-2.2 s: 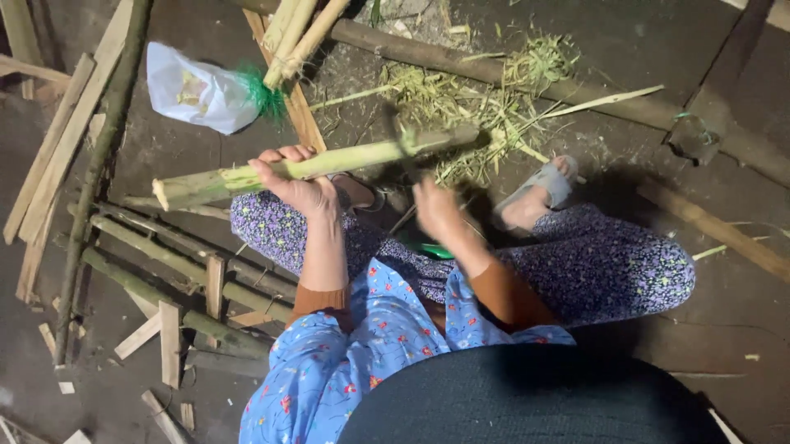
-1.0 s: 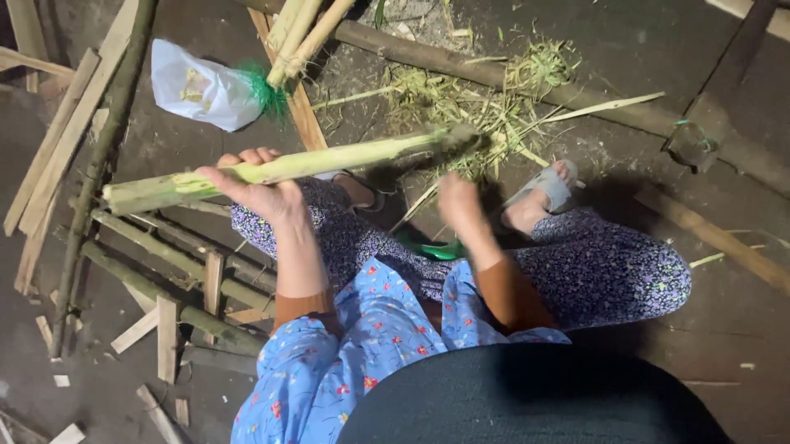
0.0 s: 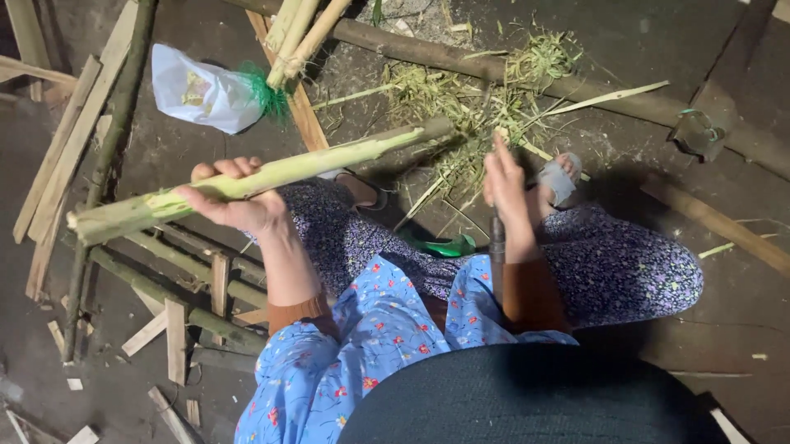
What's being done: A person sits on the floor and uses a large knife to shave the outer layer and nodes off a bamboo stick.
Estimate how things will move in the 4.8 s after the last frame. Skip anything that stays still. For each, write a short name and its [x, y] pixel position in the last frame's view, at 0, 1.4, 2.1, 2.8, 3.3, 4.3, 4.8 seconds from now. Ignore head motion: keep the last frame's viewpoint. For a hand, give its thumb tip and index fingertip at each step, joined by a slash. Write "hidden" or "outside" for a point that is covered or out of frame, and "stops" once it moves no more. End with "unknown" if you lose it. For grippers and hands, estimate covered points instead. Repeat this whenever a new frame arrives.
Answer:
partly peeled green bamboo stick: [269, 176] [284, 182] [277, 186] [268, 173] [277, 172] [269, 184] [273, 189]
large dark hooked knife: [497, 191] [403, 191] [427, 183] [434, 180] [403, 206] [456, 188] [438, 197]
left hand: [178, 197]/[207, 176] [229, 203]/[255, 181] [214, 209]/[246, 188] [192, 187]/[221, 173] [197, 183]/[227, 166] [186, 203]/[222, 183] [197, 210]/[236, 192]
right hand: [492, 149]/[495, 131] [403, 201]/[407, 198] [418, 189]/[422, 192] [425, 182]/[430, 180] [398, 215]/[404, 210] [448, 171]/[447, 151] [431, 179]/[443, 145]

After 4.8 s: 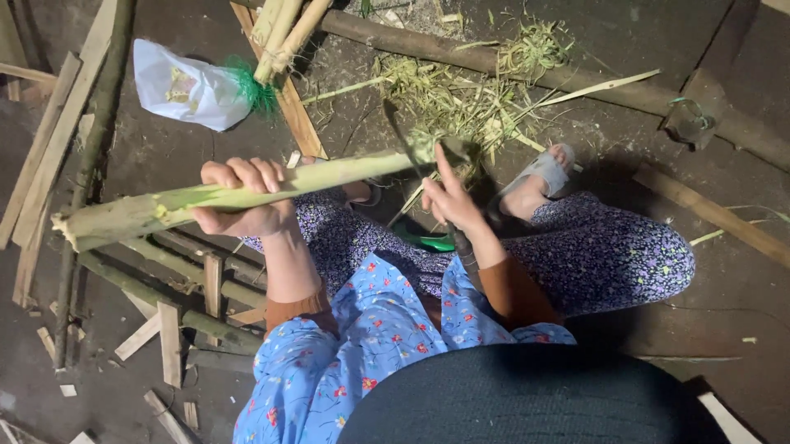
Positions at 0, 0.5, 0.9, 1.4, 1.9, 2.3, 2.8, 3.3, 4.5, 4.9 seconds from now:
partly peeled green bamboo stick: [265, 187] [250, 192] [275, 172] [271, 170] [313, 153] [372, 130] [371, 149] [363, 145] [346, 140] [335, 144]
large dark hooked knife: [433, 194] [502, 182] [415, 189] [425, 193] [455, 177] [459, 177] [438, 184] [420, 186] [435, 178] [430, 177]
left hand: [187, 210]/[227, 191] [146, 219]/[188, 201] [194, 186]/[224, 161] [184, 188]/[218, 166] [281, 154]/[294, 140] [360, 111]/[341, 108] [336, 137]/[341, 141] [332, 121]/[343, 137] [303, 119]/[313, 127] [343, 118]/[350, 127]
right hand: [426, 175]/[438, 141] [503, 147]/[507, 129] [394, 194]/[409, 181] [415, 194]/[417, 195] [442, 172]/[443, 168] [447, 175]/[448, 175] [429, 182]/[435, 188] [424, 195]/[421, 197] [425, 181]/[426, 181] [421, 159]/[424, 155]

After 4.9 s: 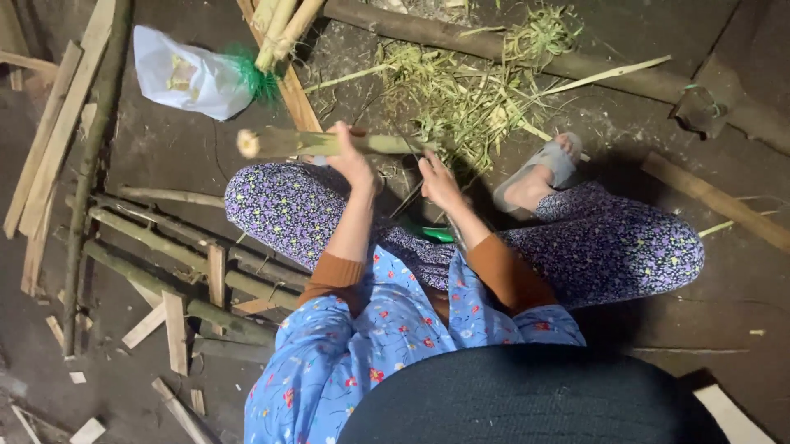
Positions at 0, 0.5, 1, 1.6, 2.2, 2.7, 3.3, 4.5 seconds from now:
partly peeled green bamboo stick: [333, 144] [306, 156] [272, 159] [309, 153] [274, 162] [282, 163] [277, 171] [389, 147]
large dark hooked knife: [431, 175] [445, 183] [488, 182] [402, 198] [491, 176] [484, 179] [483, 180] [426, 183]
left hand: [342, 118]/[348, 126] [269, 151]/[295, 144] [201, 162]/[229, 154] [226, 154]/[259, 149] [187, 175]/[223, 168] [187, 175]/[222, 165] [181, 180]/[216, 171] [368, 130]/[359, 135]
right hand: [421, 157]/[425, 153] [434, 161]/[431, 138] [467, 151]/[486, 126] [403, 211]/[402, 193] [466, 160]/[480, 141] [508, 133]/[470, 179] [490, 148]/[480, 183] [421, 188]/[425, 182]

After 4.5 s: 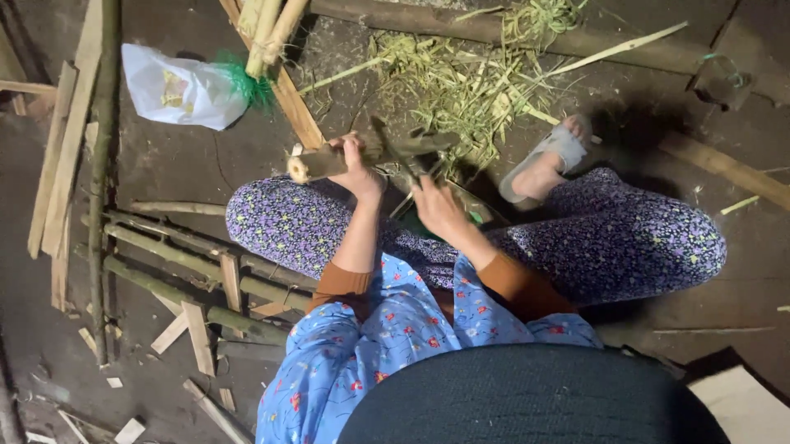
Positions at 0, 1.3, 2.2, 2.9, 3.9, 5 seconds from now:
partly peeled green bamboo stick: [370, 153] [309, 169] [290, 174] [247, 193] [289, 178] [268, 178]
large dark hooked knife: [416, 183] [440, 165] [451, 179] [501, 170] [391, 195] [420, 184]
left hand: [347, 138]/[339, 144] [220, 184]/[249, 175] [181, 200]/[217, 185] [125, 218]/[151, 201] [211, 209]/[234, 177] [158, 221]/[181, 190]
right hand: [411, 188]/[415, 182] [430, 167]/[436, 163] [434, 156]/[462, 129] [494, 142]/[500, 121] [393, 201]/[401, 200] [415, 189]/[418, 187]

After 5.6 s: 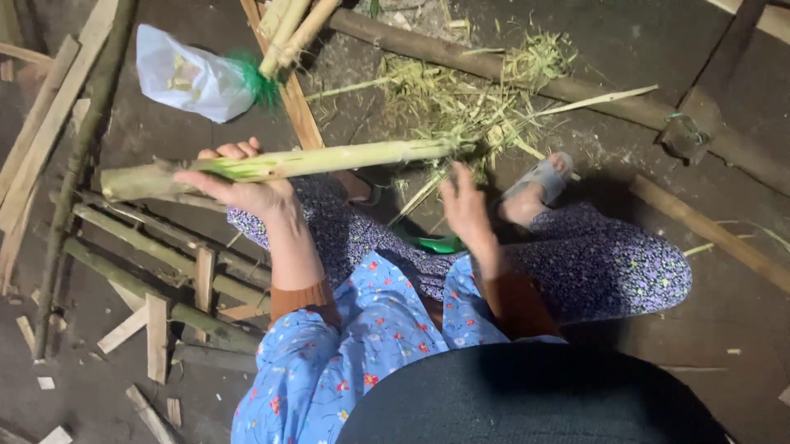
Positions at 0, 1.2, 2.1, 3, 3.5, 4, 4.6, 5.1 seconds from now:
partly peeled green bamboo stick: [286, 165] [268, 168] [255, 172] [277, 174] [263, 187] [241, 188] [233, 191] [248, 186]
large dark hooked knife: [458, 187] [486, 188] [463, 197] [426, 190] [402, 204] [449, 178] [468, 179] [491, 183]
left hand: [180, 185]/[211, 163] [142, 188]/[177, 151] [266, 154]/[279, 162] [294, 150]/[304, 156] [287, 167]/[308, 164] [249, 174]/[278, 172] [249, 170]/[270, 170] [227, 179]/[253, 179]
right hand: [437, 182]/[447, 164] [479, 177]/[479, 176] [460, 173]/[463, 149] [411, 202]/[423, 193] [402, 211]/[406, 212] [436, 177]/[439, 180] [470, 166]/[472, 143] [482, 157]/[482, 142]

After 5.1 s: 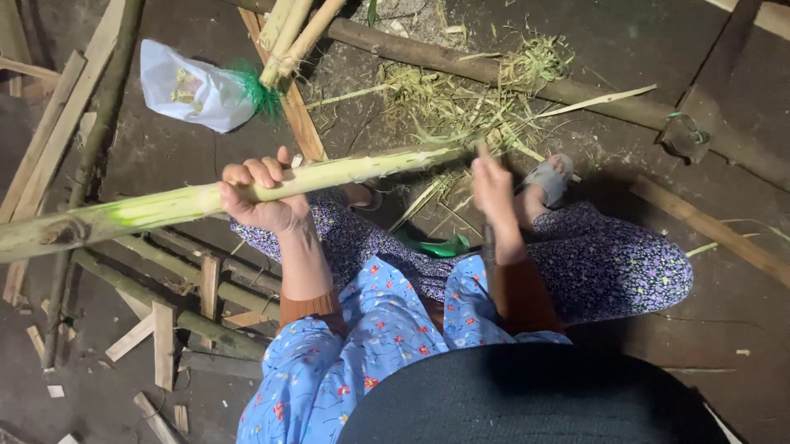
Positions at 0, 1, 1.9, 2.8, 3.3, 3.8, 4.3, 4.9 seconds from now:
partly peeled green bamboo stick: [241, 191] [251, 184] [252, 185] [249, 194] [252, 192] [259, 186] [257, 186] [251, 186]
large dark hooked knife: [485, 183] [449, 183] [441, 183] [410, 200] [420, 197] [434, 191] [418, 201] [456, 182]
left hand: [219, 185]/[245, 184] [220, 176]/[248, 171] [258, 173]/[277, 167] [236, 195]/[272, 181] [236, 189]/[274, 177] [240, 182]/[275, 171] [220, 187]/[258, 170] [221, 188]/[261, 176]
right hand: [476, 157]/[475, 142] [442, 184]/[444, 181] [434, 184]/[436, 185] [408, 209]/[408, 203] [416, 203]/[419, 204] [426, 193]/[429, 193] [414, 204]/[420, 204] [449, 179]/[448, 152]

